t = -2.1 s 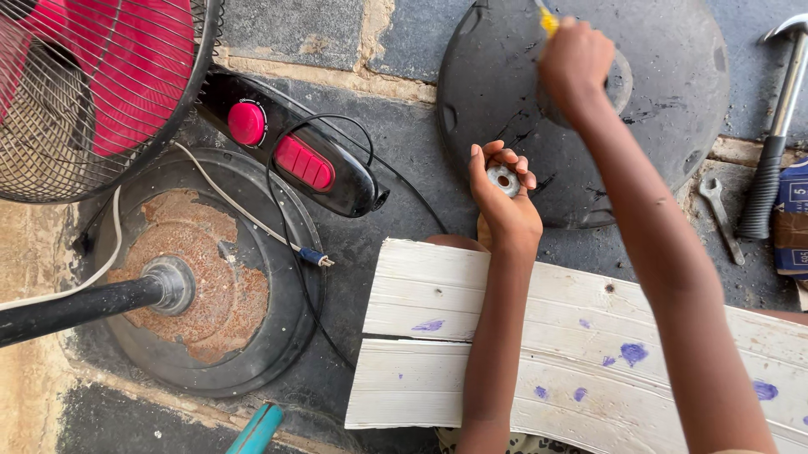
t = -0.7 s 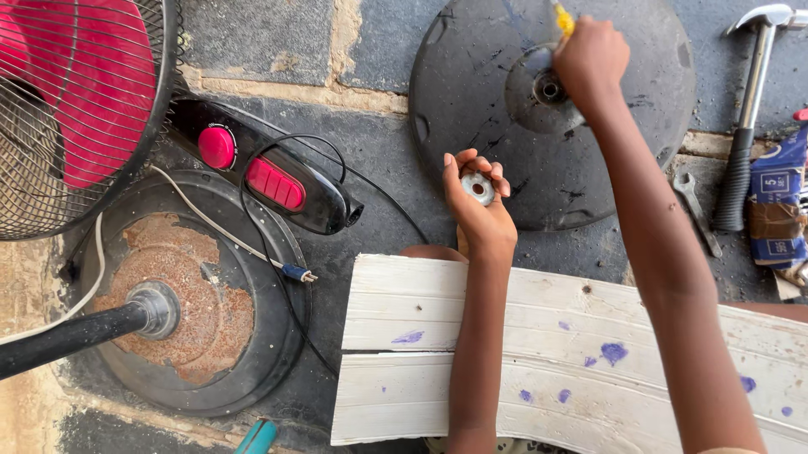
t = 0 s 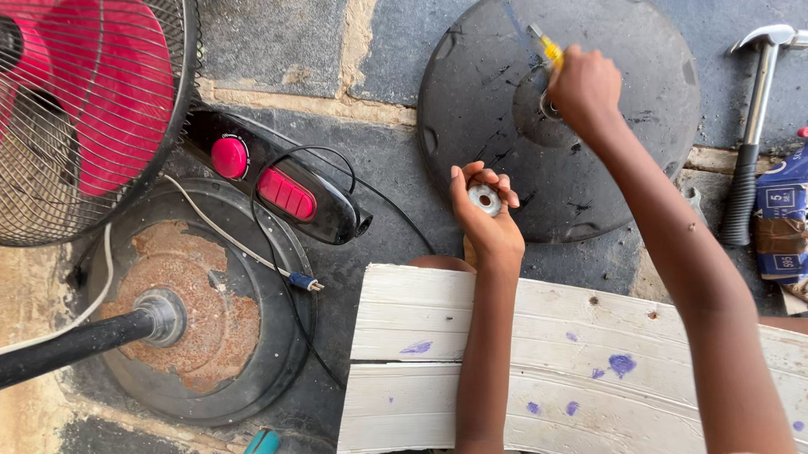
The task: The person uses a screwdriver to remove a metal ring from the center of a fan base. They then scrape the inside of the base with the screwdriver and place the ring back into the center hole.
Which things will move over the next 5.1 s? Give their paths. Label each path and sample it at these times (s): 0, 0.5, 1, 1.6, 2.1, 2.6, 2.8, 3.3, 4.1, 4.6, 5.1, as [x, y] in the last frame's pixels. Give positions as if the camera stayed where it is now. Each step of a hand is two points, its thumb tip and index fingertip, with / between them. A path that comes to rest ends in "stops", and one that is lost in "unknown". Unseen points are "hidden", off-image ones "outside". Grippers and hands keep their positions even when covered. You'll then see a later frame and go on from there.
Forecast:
yellow-handled screwdriver: [550, 49] [504, 35] [666, 211] [629, 205] [674, 204] [680, 260] [691, 234] stops
metal ring washer: [484, 201] [497, 209] [535, 285] [574, 411] outside [671, 424] [676, 332] [653, 240] [625, 130] [619, 133] [629, 131]
left hand: [451, 170]/[481, 165] [454, 176]/[483, 172] [452, 193]/[476, 189] [535, 308]/[512, 259] [473, 326]/[490, 300] [554, 265]/[553, 228] [581, 230]/[583, 202] [548, 82]/[548, 87] [571, 132]/[556, 100] [568, 129]/[548, 110] [582, 146]/[558, 103]
right hand: [560, 65]/[576, 74] [515, 45]/[524, 45] [672, 230]/[668, 233] [653, 242]/[652, 234] [662, 235]/[695, 204] [698, 233]/[683, 225] [614, 253]/[597, 241] [632, 213]/[621, 213] [614, 226]/[616, 225] [602, 236]/[605, 235] [599, 239]/[605, 237]

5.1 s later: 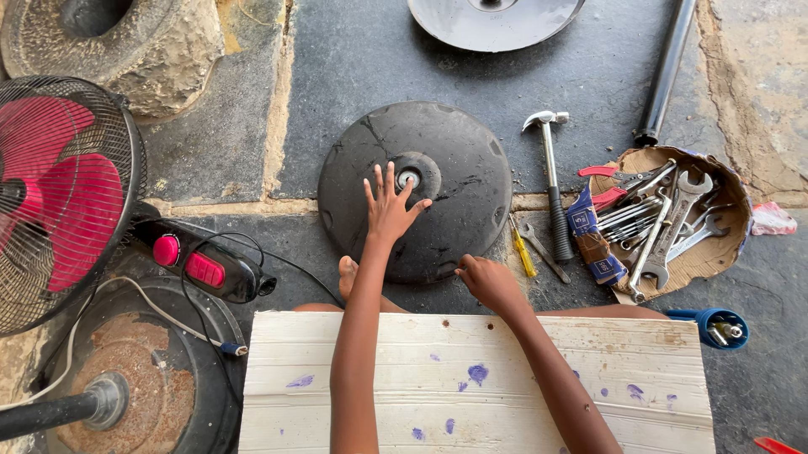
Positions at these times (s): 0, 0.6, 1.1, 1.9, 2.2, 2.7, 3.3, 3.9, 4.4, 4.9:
metal ring washer: [408, 180] [359, 200] [359, 200] [359, 200] [359, 200] hidden hidden hidden hidden hidden
glossy black fan base cover: [495, 8] [495, 8] [495, 8] [495, 8] outside [491, 136] [426, 188] stops
left hand: [430, 204]/[412, 178] [388, 245]/[361, 230] [414, 259]/[402, 251] [415, 315]/[372, 283] [416, 309]/[376, 276] [289, 320]/[249, 306] [351, 243]/[320, 229] [352, 225]/[312, 218] stops
right hand: [457, 271]/[465, 270] [469, 253]/[477, 257] [472, 253]/[477, 263] [458, 43]/[477, 6] [447, 16]/[461, 26] outside [408, 244]/[433, 208] [407, 240]/[426, 198] [396, 222]/[426, 183] [402, 210]/[430, 174]

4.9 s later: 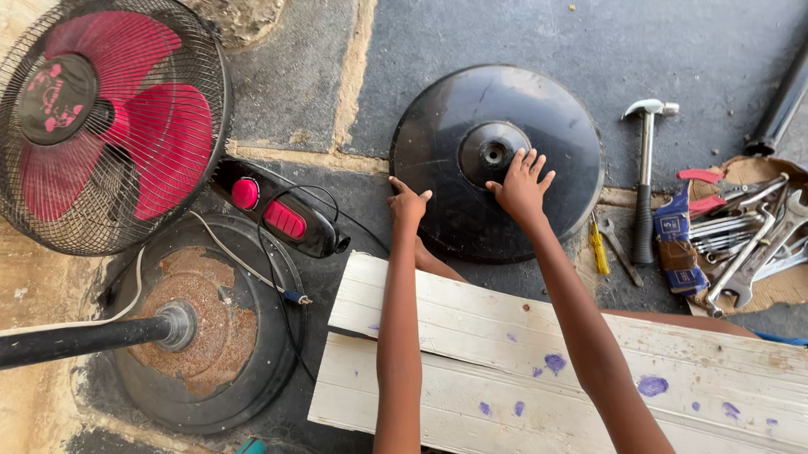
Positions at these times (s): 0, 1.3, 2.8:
glossy black fan base cover: [496, 160] [500, 160] [541, 164]
left hand: [428, 191]/[386, 177] [437, 188]/[400, 202] [415, 149]/[401, 134]
right hand: [488, 183]/[525, 148] [503, 183]/[531, 147] [668, 184]/[661, 194]

